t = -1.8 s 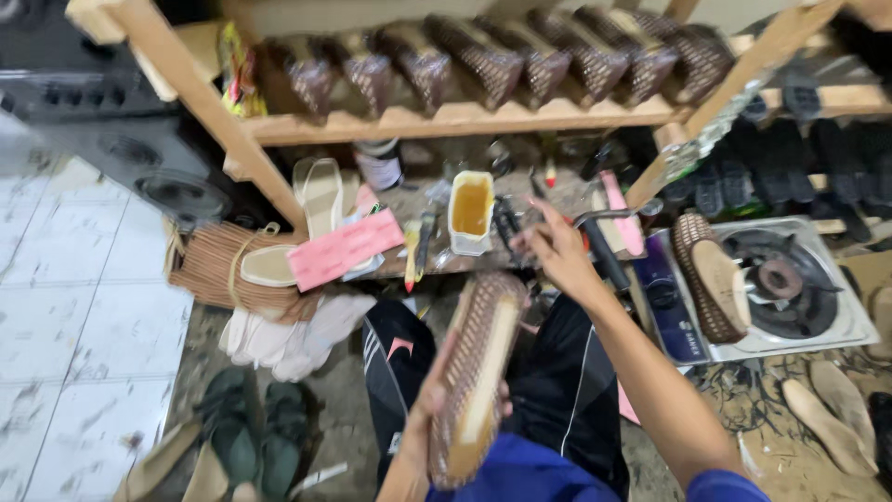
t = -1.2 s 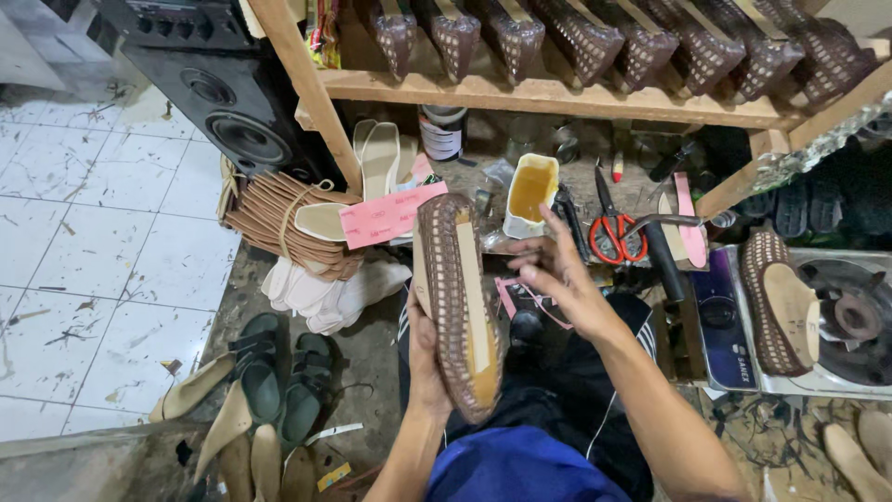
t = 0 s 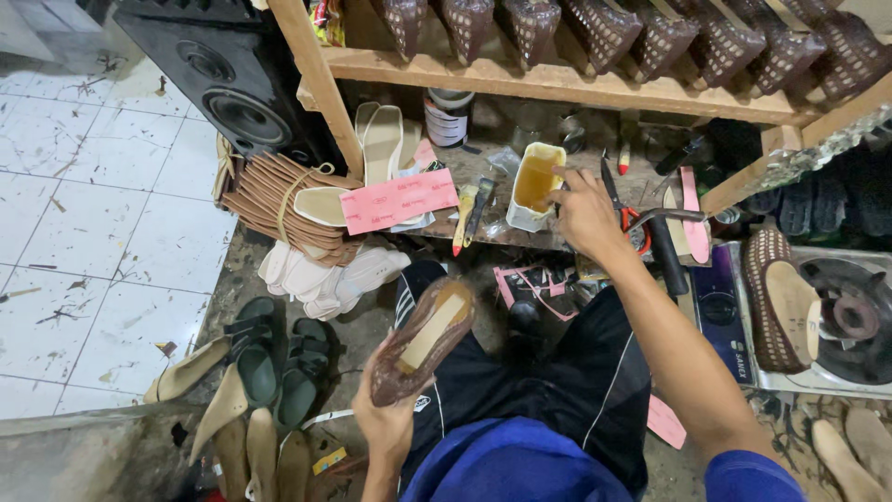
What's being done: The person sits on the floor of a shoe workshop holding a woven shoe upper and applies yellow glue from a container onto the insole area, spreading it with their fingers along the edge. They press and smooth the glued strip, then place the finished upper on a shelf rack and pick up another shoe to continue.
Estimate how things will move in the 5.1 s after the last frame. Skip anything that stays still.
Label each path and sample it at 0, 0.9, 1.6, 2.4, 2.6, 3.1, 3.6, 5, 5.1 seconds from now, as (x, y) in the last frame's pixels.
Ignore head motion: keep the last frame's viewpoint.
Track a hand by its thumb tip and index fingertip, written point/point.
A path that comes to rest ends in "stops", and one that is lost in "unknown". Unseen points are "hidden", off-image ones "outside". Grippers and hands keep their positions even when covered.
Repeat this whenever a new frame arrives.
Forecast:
brown woven shoe upper on a last: (424, 339) (565, 195) (575, 191) (574, 189) (574, 190) (520, 198) (501, 202) (538, 187) (541, 189)
left hand: (429, 380)/(390, 339) (563, 274)/(553, 243) (575, 272)/(563, 239) (569, 257)/(562, 226) (572, 263)/(557, 228) (514, 253)/(500, 219) (500, 250)/(482, 219) (539, 247)/(528, 206) (540, 245)/(527, 204)
right hand: (566, 209)/(547, 202) (627, 315)/(587, 234) (651, 292)/(601, 249) (648, 299)/(595, 255) (639, 300)/(589, 257) (593, 164)/(577, 144) (584, 175)/(571, 176) (603, 277)/(557, 234) (603, 276)/(559, 231)

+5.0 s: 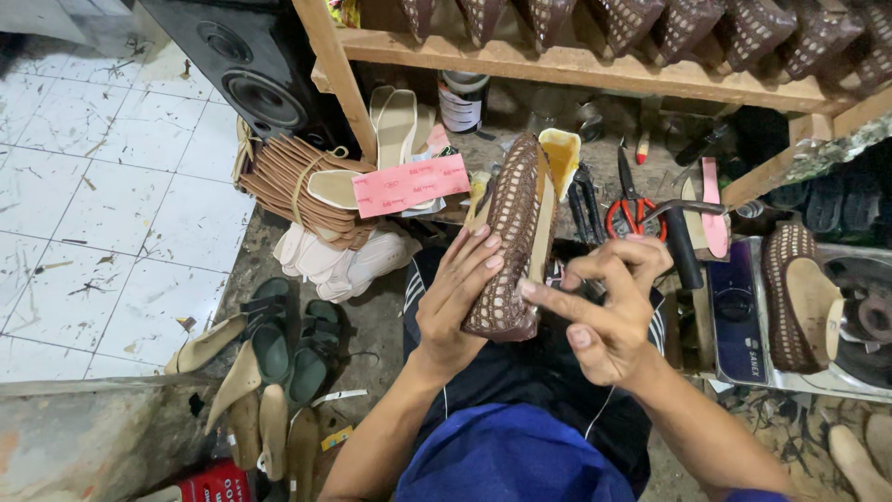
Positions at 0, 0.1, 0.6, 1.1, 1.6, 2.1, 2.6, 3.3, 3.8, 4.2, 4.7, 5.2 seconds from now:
brown woven shoe upper on a last: (513, 237) (515, 238) (521, 256) (520, 266) (519, 284) (519, 298) (519, 302) (522, 305) (497, 292) (490, 310) (503, 287) (492, 296)
left hand: (513, 291)/(500, 257) (514, 289)/(499, 255) (525, 303)/(506, 251) (520, 302)/(510, 251) (521, 315)/(516, 254) (532, 332)/(521, 258) (535, 339)/(524, 261) (537, 346)/(525, 269) (433, 260)/(462, 245) (440, 269)/(482, 238) (469, 260)/(484, 224) (460, 265)/(473, 231)
right hand: (559, 335)/(525, 286) (559, 334)/(526, 283) (555, 331)/(524, 287) (575, 328)/(527, 289) (581, 326)/(532, 286) (569, 325)/(533, 285) (581, 329)/(535, 289) (561, 333)/(537, 298) (596, 184)/(578, 152) (569, 193)/(556, 195) (516, 279)/(505, 212) (502, 273)/(501, 212)

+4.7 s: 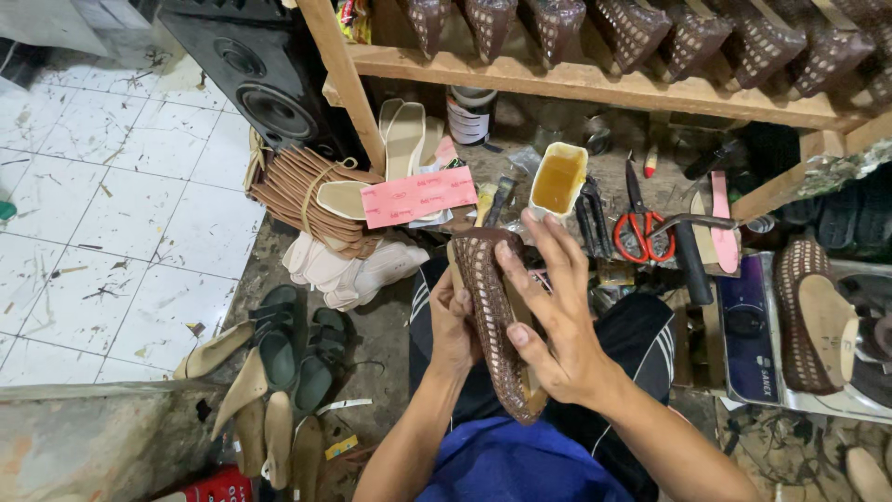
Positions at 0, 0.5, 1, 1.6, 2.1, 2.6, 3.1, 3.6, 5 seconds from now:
brown woven shoe upper on a last: (496, 321) (485, 330) (490, 349) (491, 358) (489, 357) (489, 356) (476, 354) (467, 347) (477, 335)
left hand: (460, 294)/(478, 253) (451, 298)/(467, 260) (445, 298)/(478, 268) (447, 301)/(486, 275) (452, 295)/(486, 277) (452, 309)/(483, 280) (434, 310)/(491, 272) (428, 276)/(484, 270) (441, 301)/(460, 256)
right hand: (505, 323)/(495, 250) (491, 313)/(491, 249) (494, 319)/(485, 277) (509, 325)/(495, 281) (506, 335)/(487, 301) (515, 313)/(500, 276) (524, 312)/(507, 279) (546, 291)/(515, 275) (518, 300)/(506, 251)

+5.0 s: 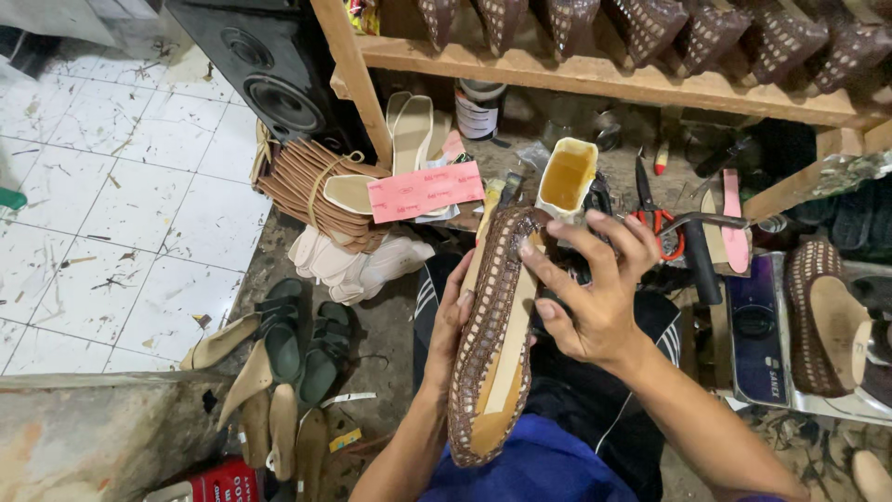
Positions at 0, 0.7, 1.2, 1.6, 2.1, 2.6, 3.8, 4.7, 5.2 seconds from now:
brown woven shoe upper on a last: (496, 335) (502, 334) (503, 332) (500, 331) (500, 335) (497, 339) (500, 311) (509, 313) (507, 310)
left hand: (461, 299)/(478, 253) (467, 298)/(482, 249) (463, 296)/(482, 247) (465, 295)/(480, 247) (467, 296)/(480, 248) (463, 301)/(478, 256) (458, 305)/(483, 253) (467, 319)/(485, 265) (465, 314)/(485, 259)
right hand: (541, 300)/(529, 248) (549, 320)/(527, 276) (544, 338)/(522, 299) (536, 358)/(512, 323) (533, 355)/(510, 322) (534, 298)/(520, 258) (554, 292)/(525, 239) (551, 318)/(530, 268) (544, 336)/(521, 290)

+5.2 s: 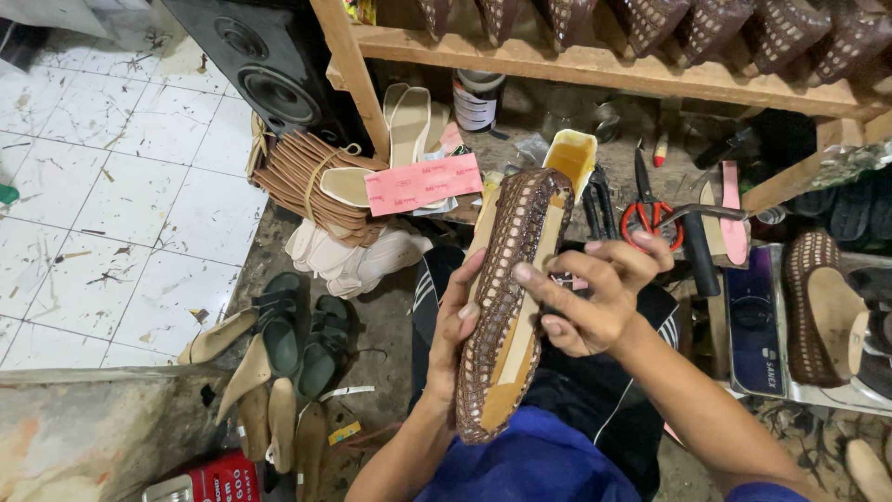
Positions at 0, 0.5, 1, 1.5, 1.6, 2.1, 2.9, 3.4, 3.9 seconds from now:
brown woven shoe upper on a last: (510, 304) (507, 300) (502, 297) (472, 297) (468, 302) (480, 286) (510, 284) stops
left hand: (468, 309)/(488, 253) (466, 307)/(484, 251) (466, 303)/(481, 247) (429, 298)/(448, 251) (425, 302)/(448, 249) (444, 299)/(453, 240) (470, 305)/(483, 239) (471, 297)/(486, 237) (469, 286)/(486, 236)
right hand: (548, 330)/(524, 284) (535, 340)/(513, 297) (525, 350)/(504, 312) (574, 201)/(560, 172) (576, 207)/(555, 171) (553, 266)/(541, 239) (546, 339)/(518, 287) (540, 346)/(515, 296) (544, 347)/(514, 302)

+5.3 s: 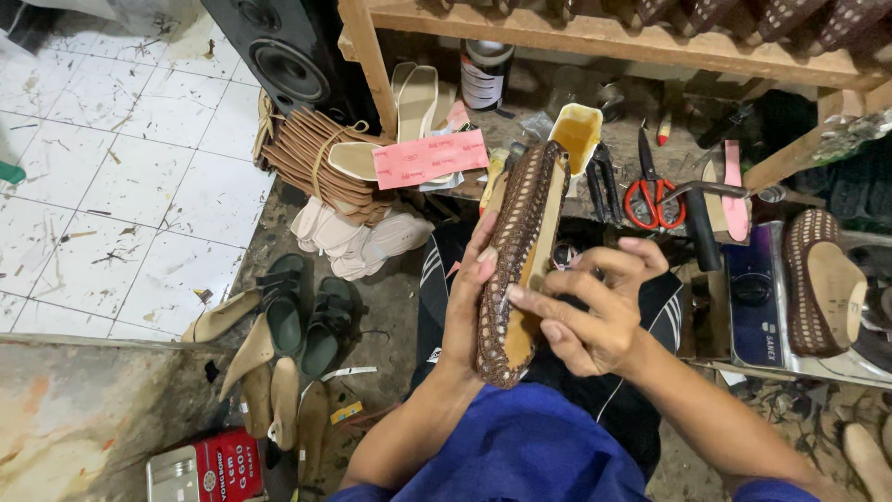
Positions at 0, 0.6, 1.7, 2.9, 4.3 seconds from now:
brown woven shoe upper on a last: (520, 262) (513, 297) (548, 255) (494, 186) (522, 177)
left hand: (484, 258)/(500, 212) (484, 301)/(495, 245) (464, 249)/(529, 210) (517, 223)/(469, 180) (534, 216)/(502, 177)
right hand: (544, 330)/(515, 299) (535, 383)/(510, 350) (685, 182)/(648, 145) (572, 152)/(559, 151) (541, 209)/(520, 184)

